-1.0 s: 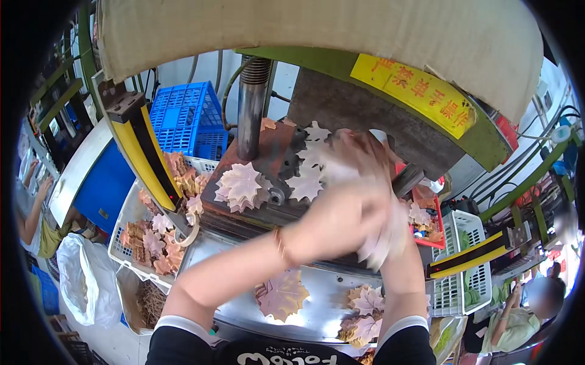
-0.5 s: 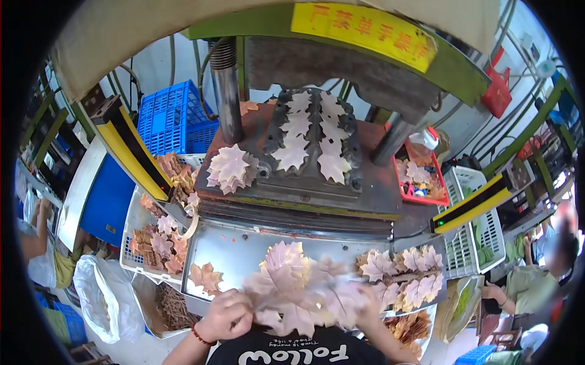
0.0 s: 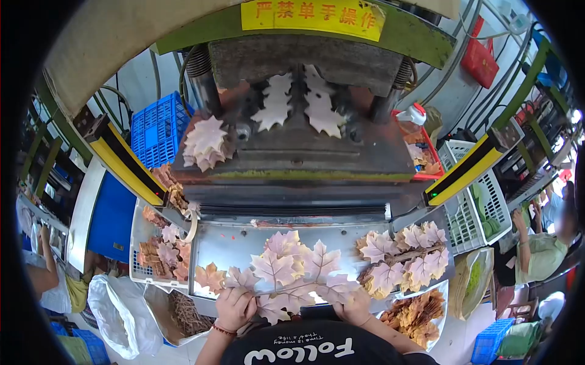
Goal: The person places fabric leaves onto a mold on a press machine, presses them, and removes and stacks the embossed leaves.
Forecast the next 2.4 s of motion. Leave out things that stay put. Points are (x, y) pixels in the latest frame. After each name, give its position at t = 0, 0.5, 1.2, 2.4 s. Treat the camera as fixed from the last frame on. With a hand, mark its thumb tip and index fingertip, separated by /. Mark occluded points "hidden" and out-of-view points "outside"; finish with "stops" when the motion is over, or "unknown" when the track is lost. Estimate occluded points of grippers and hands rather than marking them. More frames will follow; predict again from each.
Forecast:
pink fabric maple leaf spray: (292, 285) (294, 284) (351, 276) (404, 255)
left hand: (252, 297)/(251, 296) (254, 303)/(252, 301) (360, 298)/(351, 291) (234, 247)/(244, 234)
right hand: (332, 298)/(334, 292) (335, 298)/(335, 290) (391, 294)/(392, 286) (321, 256)/(323, 232)

